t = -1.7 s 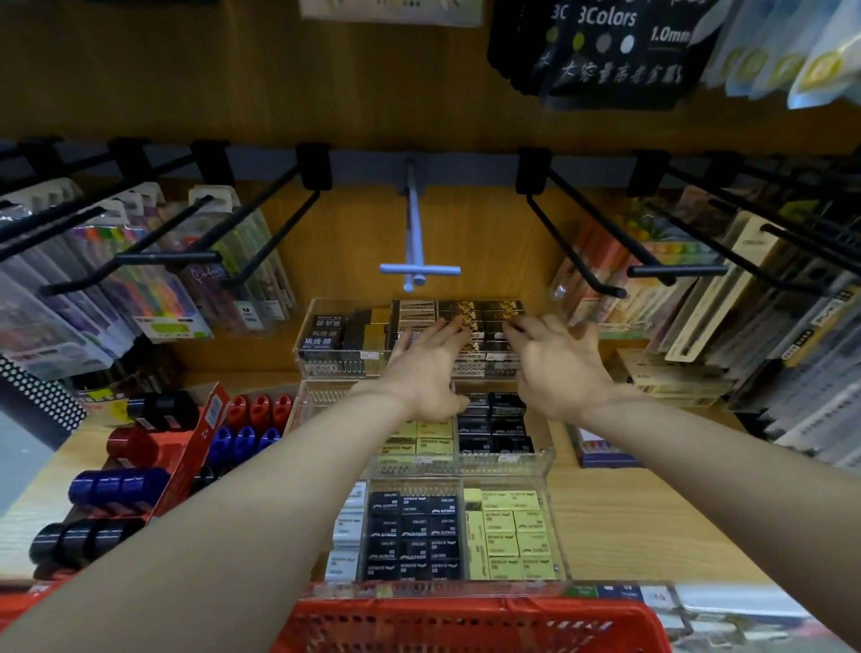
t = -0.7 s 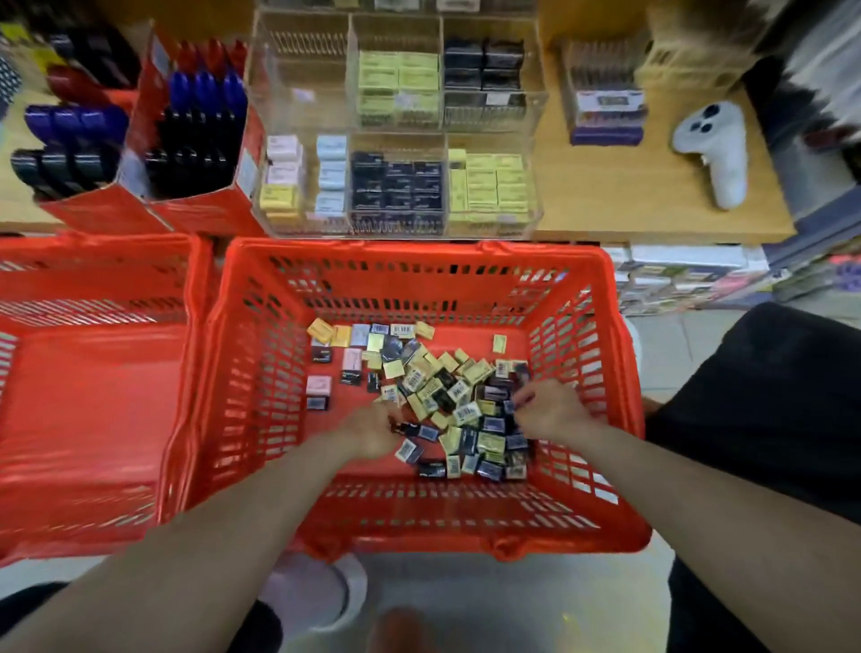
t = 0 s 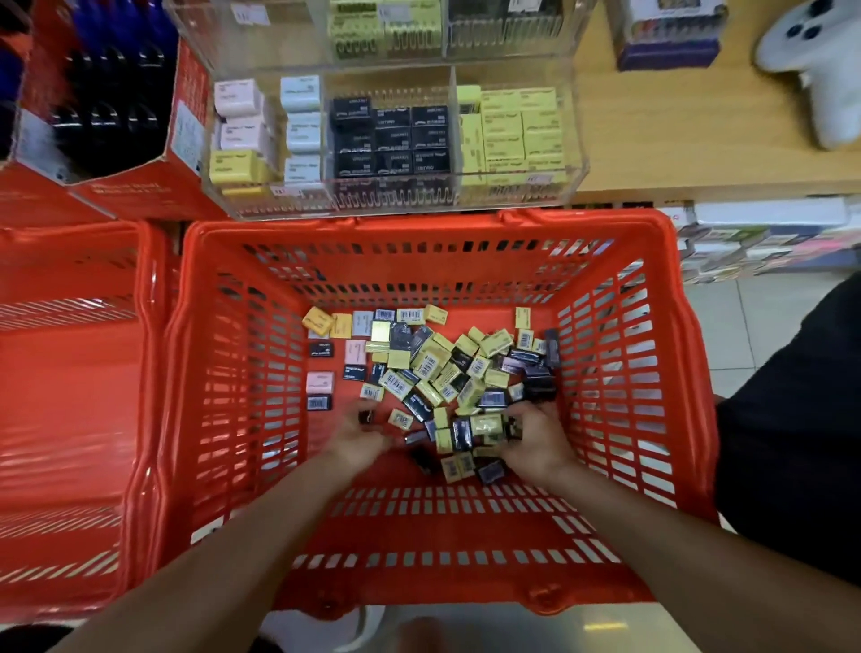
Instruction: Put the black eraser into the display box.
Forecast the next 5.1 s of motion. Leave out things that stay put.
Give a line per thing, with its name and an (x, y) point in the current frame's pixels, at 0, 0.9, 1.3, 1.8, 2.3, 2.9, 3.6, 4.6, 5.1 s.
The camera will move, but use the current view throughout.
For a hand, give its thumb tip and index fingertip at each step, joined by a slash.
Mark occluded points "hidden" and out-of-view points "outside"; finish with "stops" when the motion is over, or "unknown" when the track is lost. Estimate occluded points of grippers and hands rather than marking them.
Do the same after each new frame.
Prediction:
black eraser with gold print: hidden hidden hidden hidden hidden hidden (416, 338) outside outside
black eraser with gold end: hidden hidden hidden hidden hidden (361, 358) (349, 363) outside outside
black eraser with white label: hidden hidden (457, 405) (359, 412) (334, 414) hidden hidden outside outside
left hand: (395, 449)/(384, 413) (417, 385)/(426, 375) (440, 392)/(448, 396) (348, 386)/(356, 383) (334, 380)/(335, 381) (349, 347)/(350, 360) (339, 351)/(341, 359) outside outside
right hand: (497, 438)/(505, 411) (508, 358)/(522, 336) (441, 416)/(445, 374) (513, 358)/(512, 345) (393, 354)/(394, 316) (411, 327)/(403, 323) (403, 347)/(413, 336) unknown

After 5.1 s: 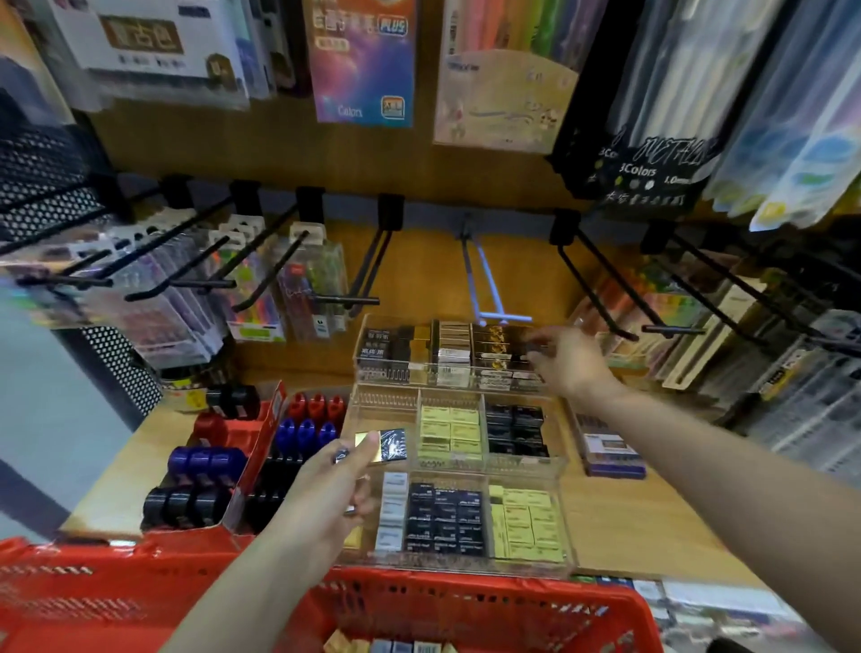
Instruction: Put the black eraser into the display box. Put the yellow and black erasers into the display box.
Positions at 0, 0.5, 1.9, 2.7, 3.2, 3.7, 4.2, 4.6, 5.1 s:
black eraser with gold print: (533, 349) (502, 349) hidden hidden hidden hidden hidden hidden hidden
black eraser with gold end: (382, 446) (434, 441) (423, 365) hidden hidden hidden hidden hidden hidden
black eraser with white label: (342, 455) (394, 448) (375, 423) (371, 386) (469, 351) (478, 353) (452, 362) stops
left hand: (380, 432)/(380, 446) (430, 428)/(423, 434) (374, 384)/(387, 386) (361, 383)/(353, 366) (410, 343)/(391, 331) (418, 364)/(407, 337) (430, 395)/(442, 347) (439, 404)/(446, 356) outside
right hand: (530, 351)/(525, 335) (510, 355)/(496, 337) (423, 377)/(426, 351) (422, 345)/(403, 330) (467, 361)/(469, 337) (478, 358)/(484, 340) (466, 385)/(460, 350) (466, 404)/(464, 355) outside

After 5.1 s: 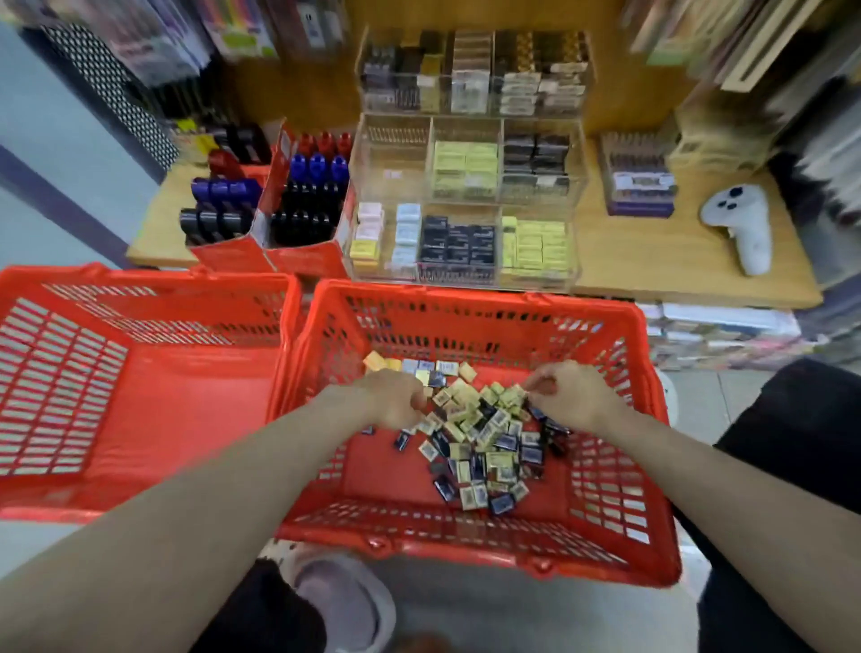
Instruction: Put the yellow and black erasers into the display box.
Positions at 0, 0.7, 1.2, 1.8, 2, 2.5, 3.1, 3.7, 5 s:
yellow eraser: hidden hidden hidden hidden hidden hidden hidden (498, 272) (582, 144)
small black eraser with barcode: hidden hidden hidden hidden hidden hidden hidden (485, 298) (458, 242)
left hand: (422, 417)/(414, 421) (461, 461)/(464, 438) (504, 416)/(498, 421) (433, 403)/(432, 407) (431, 420)/(434, 424) (428, 432)/(434, 436) (434, 419)/(440, 424) (446, 254)/(512, 285) (327, 121)/(346, 145)
right hand: (528, 395)/(524, 394) (543, 475)/(538, 451) (509, 432)/(519, 421) (506, 471)/(517, 449) (489, 471)/(501, 428) (506, 453)/(463, 418) (480, 440)/(477, 413) (471, 322)/(467, 262) (567, 132)/(548, 148)

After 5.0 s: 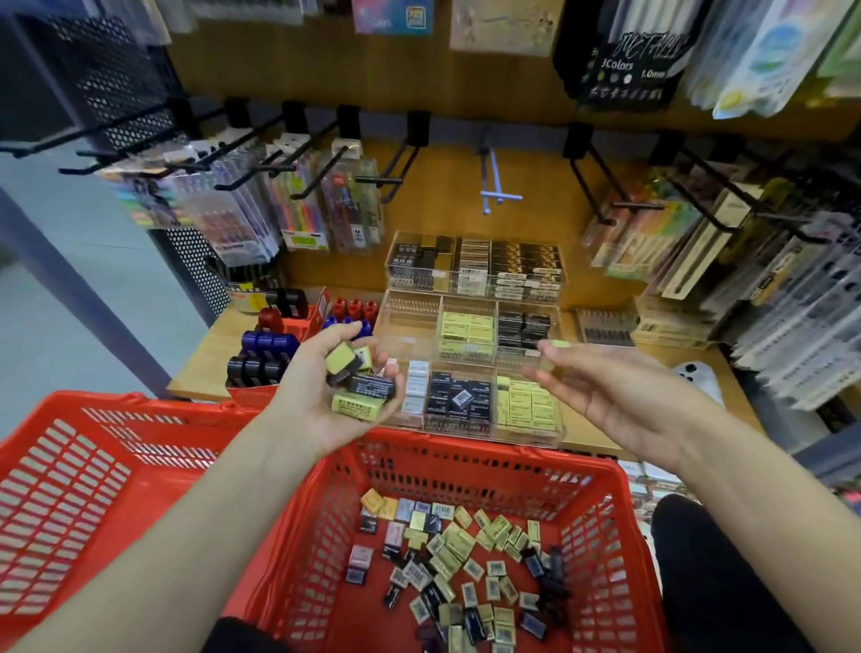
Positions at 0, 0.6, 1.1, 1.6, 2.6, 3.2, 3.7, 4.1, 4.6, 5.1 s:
yellow eraser: (554, 350) (494, 386) (499, 355) (484, 321) (453, 311) stops
small yellow eraser: (342, 359) (448, 391) (454, 379) (416, 343) (407, 337) (428, 321) (440, 322) (438, 329) (482, 309) (481, 314)
yellow eraser with barcode: (357, 405) (435, 436) (445, 423) (415, 382) (411, 387) (403, 390) (409, 398) (410, 390) (400, 386) (398, 386)
black eraser with white lettering: (371, 386) (458, 424) (467, 409) (427, 368) hidden (410, 367) (419, 376) (418, 370) (405, 367) (402, 368)
left hand: (371, 325)/(381, 338) (496, 365)/(494, 374) (497, 355)/(502, 367) (437, 321)/(441, 334) (413, 298)/(441, 322) (418, 306)/(433, 323) (435, 316)/(444, 326) (431, 317)/(441, 325) (415, 327)/(416, 332) (411, 324)/(420, 333)
right hand: (542, 353)/(529, 353) (504, 389)/(507, 363) (509, 371)/(511, 343) (485, 329)/(487, 307) (384, 349)/(396, 321) (434, 341)/(433, 310) (457, 340)/(444, 324) (428, 349)/(442, 317) (482, 315)/(487, 299) (481, 312)/(481, 304)

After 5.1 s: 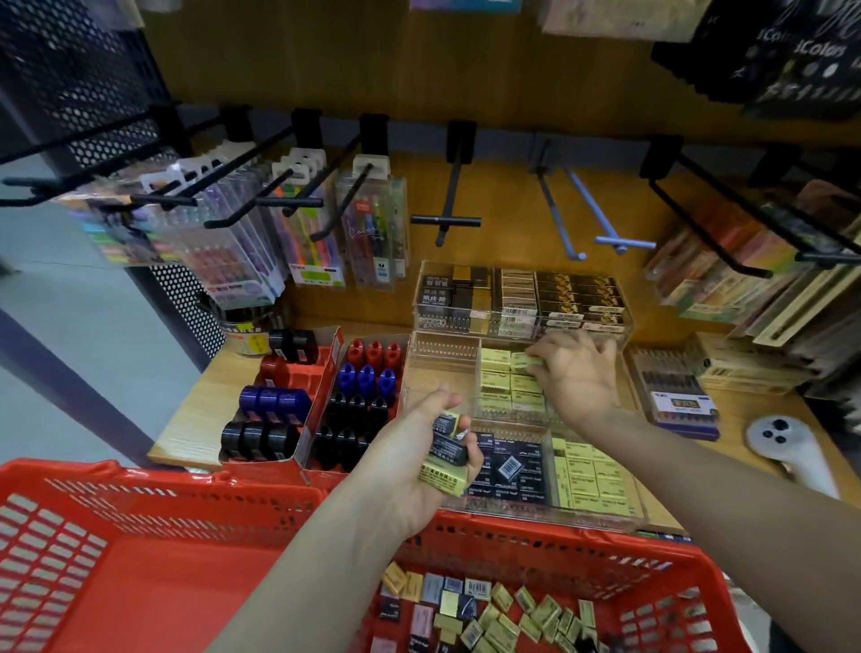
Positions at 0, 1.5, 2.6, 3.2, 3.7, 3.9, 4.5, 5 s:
small yellow eraser: (527, 361) (543, 407) (588, 448) (562, 446) stops
yellow eraser with barcode: (444, 475) (460, 503) (485, 515) (498, 514) (490, 516) (490, 515) (436, 482) (434, 490)
small black eraser: (447, 424) (480, 441) (502, 455) (517, 468) (528, 449) (543, 444) (523, 445) hidden
black eraser with white lettering: (448, 450) (472, 472) (496, 479) (506, 484) (500, 483) (501, 479) (436, 456) (435, 463)
left hand: (459, 391)/(469, 401) (502, 389)/(514, 429) (510, 423)/(532, 446) (509, 456)/(542, 443) (524, 422)/(540, 429) (530, 427)/(543, 430) (451, 426)/(454, 423) (453, 428)/(457, 427)
right hand: (529, 359)/(527, 348) (540, 423)/(536, 394) (592, 460)/(588, 439) (576, 460)/(577, 452) (542, 454)/(536, 447) (560, 449)/(551, 437) (526, 440)/(521, 435) (511, 441)/(516, 427)

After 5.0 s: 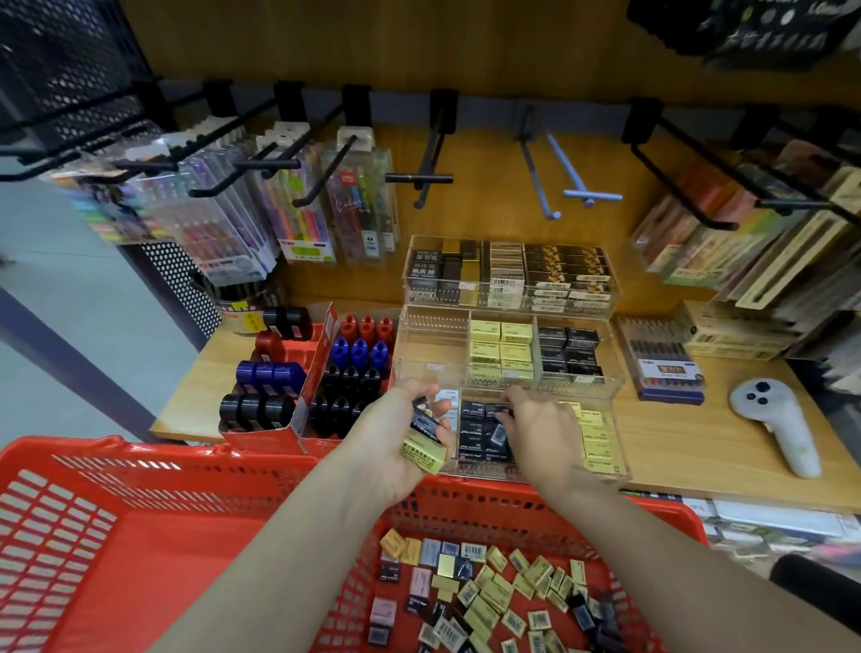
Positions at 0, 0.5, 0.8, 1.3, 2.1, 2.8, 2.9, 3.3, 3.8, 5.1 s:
yellow eraser with barcode: (424, 451) (427, 460) (438, 485) (448, 492) (441, 479) (439, 475) (441, 476) (436, 459) (531, 455) (494, 346)
small black eraser with barcode: (499, 435) (503, 431) (497, 415) (503, 422) (523, 428) (520, 415) (520, 415) (520, 415) hidden hidden
black eraser with white lettering: (425, 425) (432, 435) (450, 459) (462, 465) (450, 451) (447, 448) (449, 448) (436, 427) (503, 422) (453, 400)
left hand: (442, 392)/(446, 391) (454, 398)/(448, 397) (482, 406)/(480, 413) (492, 407)/(493, 430) (472, 392)/(476, 409) (471, 388)/(476, 407) (471, 388)/(476, 407) (443, 399)/(468, 394) (508, 399)/(519, 363) (458, 378)/(457, 363)
right hand: (500, 408)/(505, 395) (490, 433)/(508, 414) (508, 406)/(499, 412) (502, 436)/(504, 412) (518, 433)/(531, 411) (488, 462)/(506, 416) (483, 469)/(511, 418) (506, 469)/(502, 429) (539, 437)/(544, 382) (490, 353)/(492, 336)

